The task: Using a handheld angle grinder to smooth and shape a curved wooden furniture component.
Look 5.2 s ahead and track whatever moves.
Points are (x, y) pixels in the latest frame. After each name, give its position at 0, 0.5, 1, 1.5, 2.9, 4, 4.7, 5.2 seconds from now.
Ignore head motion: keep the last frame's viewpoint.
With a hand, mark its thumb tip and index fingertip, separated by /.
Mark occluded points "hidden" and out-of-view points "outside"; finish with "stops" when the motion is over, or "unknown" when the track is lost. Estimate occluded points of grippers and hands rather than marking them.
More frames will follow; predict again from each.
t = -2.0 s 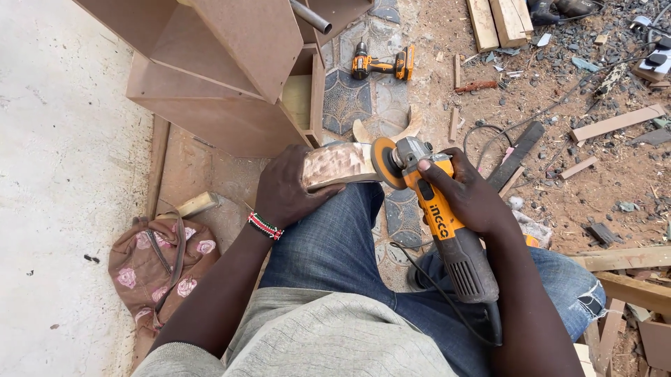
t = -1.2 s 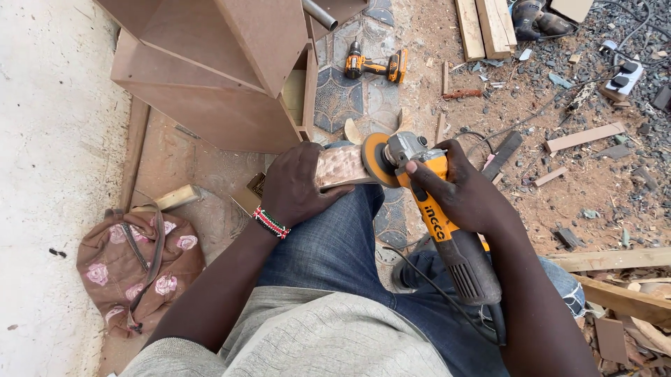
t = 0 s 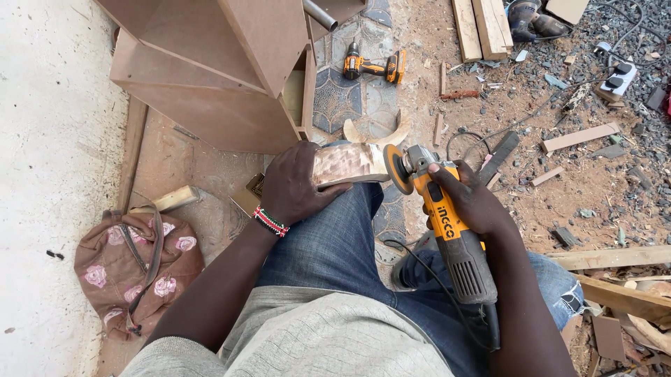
orange and grey angle grinder: (446, 221) (440, 230) (436, 229) (438, 228) (437, 225) (440, 230) (441, 212) (428, 209)
right hand: (431, 168)/(436, 176) (423, 174)/(438, 177) (415, 174)/(436, 174) (417, 174)/(440, 170) (409, 170)/(439, 163) (417, 177)/(444, 170) (421, 153)/(439, 155) (393, 156)/(421, 148)

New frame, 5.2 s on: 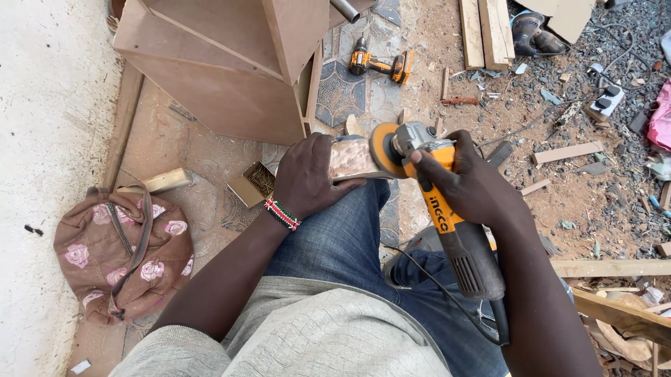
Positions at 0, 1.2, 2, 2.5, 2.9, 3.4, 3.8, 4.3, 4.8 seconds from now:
orange and grey angle grinder: (442, 212) (461, 219) (450, 244) (453, 242) (459, 243) (459, 227) (449, 228) (462, 234) (463, 235)
left hand: (363, 180)/(333, 141) (362, 179)/(334, 141) (359, 179)/(333, 141) (360, 178)/(333, 141) (362, 180)/(334, 142) (362, 180)/(334, 142) (362, 180)/(334, 142) (352, 182)/(335, 138) (330, 191)/(317, 151)
right hand: (414, 155)/(439, 150) (454, 163)/(437, 183) (437, 185)/(449, 186) (439, 187)/(450, 185) (445, 186)/(455, 185) (447, 167)/(453, 176) (436, 173)/(450, 172) (451, 177)/(458, 187) (455, 178)/(464, 180)

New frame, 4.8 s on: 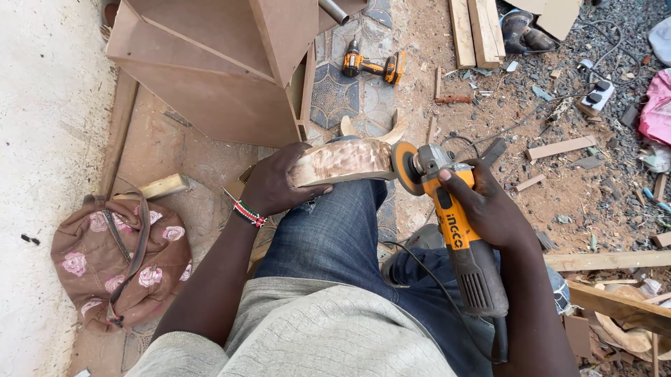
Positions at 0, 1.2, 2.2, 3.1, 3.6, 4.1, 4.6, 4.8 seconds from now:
orange and grey angle grinder: (456, 228) (442, 218) (447, 222) (431, 229) (443, 228) (446, 226) (449, 194) (438, 181)
left hand: (324, 190)/(309, 151) (327, 199)/(312, 159) (323, 195)/(307, 158) (323, 193)/(306, 156) (325, 190)/(309, 154) (335, 181)/(322, 137) (335, 178)/(322, 136) (330, 178)/(316, 137)
right hand: (445, 172)/(454, 174) (423, 163)/(441, 167) (426, 170)/(444, 174) (412, 173)/(436, 170) (434, 172)/(434, 187) (437, 172)/(437, 182) (481, 151)/(454, 157) (455, 136)/(453, 137)

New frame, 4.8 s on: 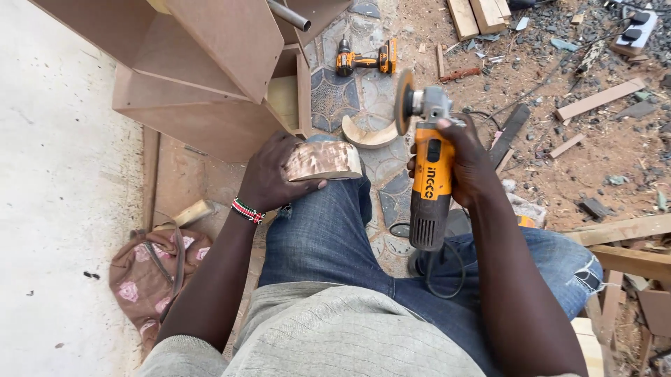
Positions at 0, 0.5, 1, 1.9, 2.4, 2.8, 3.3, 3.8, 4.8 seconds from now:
orange and grey angle grinder: (432, 170) (394, 156) (390, 164) (379, 167) (380, 164) (382, 163) (382, 164) (380, 161) (381, 153)
curved wooden piece with mottled surface: (323, 161) (299, 155) (298, 162) (298, 161) (293, 157) (301, 160) stops
left hand: (325, 184)/(306, 147) (255, 133)/(266, 153) (242, 142)/(266, 156) (240, 139)/(264, 158) (239, 136)/(262, 159) (246, 136)/(268, 159) (247, 140)/(271, 154) (246, 141)/(269, 157) (244, 139)/(267, 158)
right hand: (438, 119)/(443, 119) (383, 104)/(394, 107) (374, 117)/(380, 123) (373, 123)/(375, 127) (376, 133)/(372, 138) (381, 127)/(376, 133) (386, 127)/(378, 135) (386, 131)/(378, 136) (387, 134)/(382, 136)

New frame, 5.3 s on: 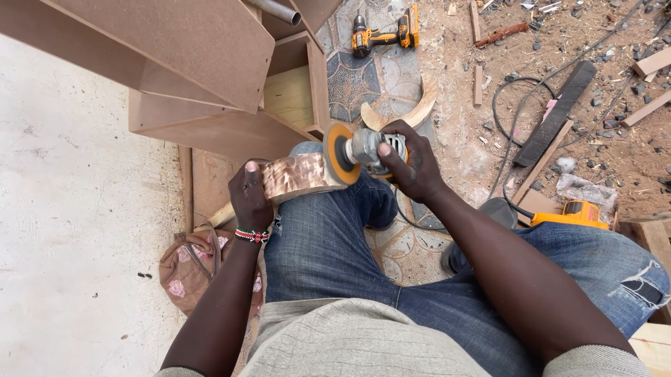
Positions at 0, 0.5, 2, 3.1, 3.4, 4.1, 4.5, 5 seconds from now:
right hand: (383, 142)/(380, 140) (381, 144)/(381, 138) (385, 141)/(389, 141) (382, 145)/(386, 149) (385, 141)/(392, 142) (381, 157)/(391, 149) (371, 160)/(384, 150) (370, 163)/(384, 151)

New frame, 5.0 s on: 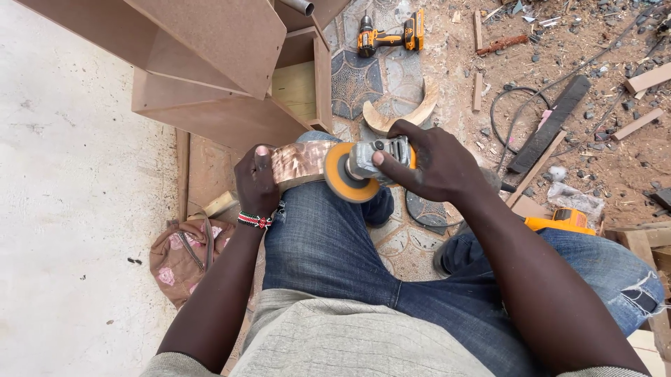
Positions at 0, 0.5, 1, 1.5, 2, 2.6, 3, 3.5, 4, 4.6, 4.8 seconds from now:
orange and grey angle grinder: (390, 161) (386, 162) (396, 155) (393, 147) (400, 152) (417, 148) (455, 164) (413, 178) (421, 186) (422, 185) (430, 184)
curved wooden piece with mottled surface: (304, 162) (304, 162) (306, 161) (305, 162) (307, 162) (313, 160) (321, 165) (312, 164) stops
left hand: (255, 143)/(278, 164) (256, 145)/(281, 159) (256, 146)/(280, 159) (256, 145)/(278, 162) (255, 145)/(279, 160) (264, 143)/(281, 159) (327, 195)/(287, 158) (319, 186)/(281, 157) stops
right hand: (380, 156)/(393, 146) (375, 158)/(389, 147) (383, 151)/(399, 141) (380, 139)/(399, 129) (391, 148)/(403, 136) (406, 139)/(421, 135) (434, 114)/(453, 116) (379, 138)/(405, 129) (390, 132)/(410, 138) (380, 150)/(410, 141) (389, 144)/(418, 141)

